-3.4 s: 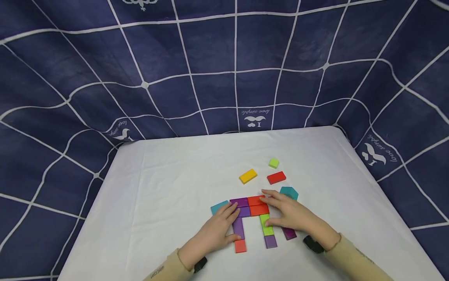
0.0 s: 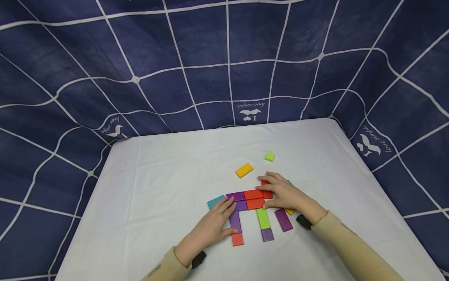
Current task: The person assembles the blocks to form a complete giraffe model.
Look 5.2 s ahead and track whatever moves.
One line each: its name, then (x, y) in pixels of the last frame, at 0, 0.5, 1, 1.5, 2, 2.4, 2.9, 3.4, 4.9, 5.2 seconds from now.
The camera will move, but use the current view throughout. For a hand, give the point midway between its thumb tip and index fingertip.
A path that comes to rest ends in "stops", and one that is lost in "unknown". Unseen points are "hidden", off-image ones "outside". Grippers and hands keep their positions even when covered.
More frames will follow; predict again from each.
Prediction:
dark purple rectangular block: (283, 220) (283, 220) hidden hidden hidden hidden hidden (282, 219) (267, 170) (265, 171)
right hand: (257, 200) (257, 201) (262, 227) stops

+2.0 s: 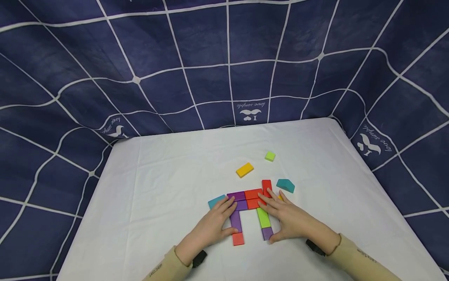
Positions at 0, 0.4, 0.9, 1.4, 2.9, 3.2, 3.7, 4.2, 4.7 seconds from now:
dark purple rectangular block: hidden hidden hidden (283, 218) (268, 170) (266, 170) stops

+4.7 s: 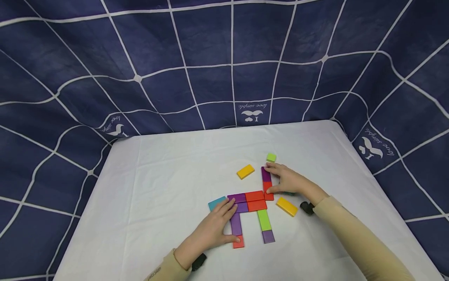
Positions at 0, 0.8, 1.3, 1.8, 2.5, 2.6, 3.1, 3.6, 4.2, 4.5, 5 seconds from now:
yellow rectangular block: (287, 206) (287, 206) (287, 206) (288, 207) (284, 197) (281, 181) (267, 156) (265, 156) (264, 159) stops

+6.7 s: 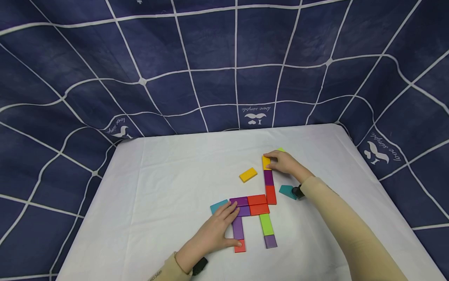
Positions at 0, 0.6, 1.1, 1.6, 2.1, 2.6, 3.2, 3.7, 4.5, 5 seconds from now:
yellow rectangular block: (248, 175) (248, 175) (246, 174) (244, 176) (263, 145) (268, 149) (268, 150) stops
right hand: (264, 161) (257, 159) (243, 174) (243, 179) (261, 146) (267, 150) (267, 149) (264, 150) stops

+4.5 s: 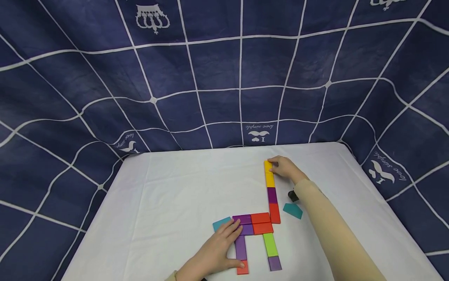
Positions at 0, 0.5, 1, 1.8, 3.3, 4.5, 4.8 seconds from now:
small lime green square block: hidden hidden hidden (285, 162) (267, 155) stops
right hand: (268, 165) (267, 168) (277, 163) (283, 162) (268, 159) (267, 168) (266, 175)

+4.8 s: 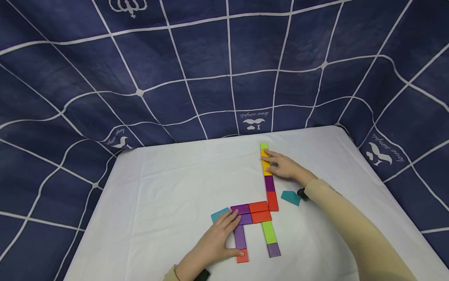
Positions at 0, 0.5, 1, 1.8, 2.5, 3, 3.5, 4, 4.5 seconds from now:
teal polygon block: (291, 197) (291, 197) (291, 197) (290, 198) (291, 192) (291, 187) (287, 155) (278, 148) (276, 146)

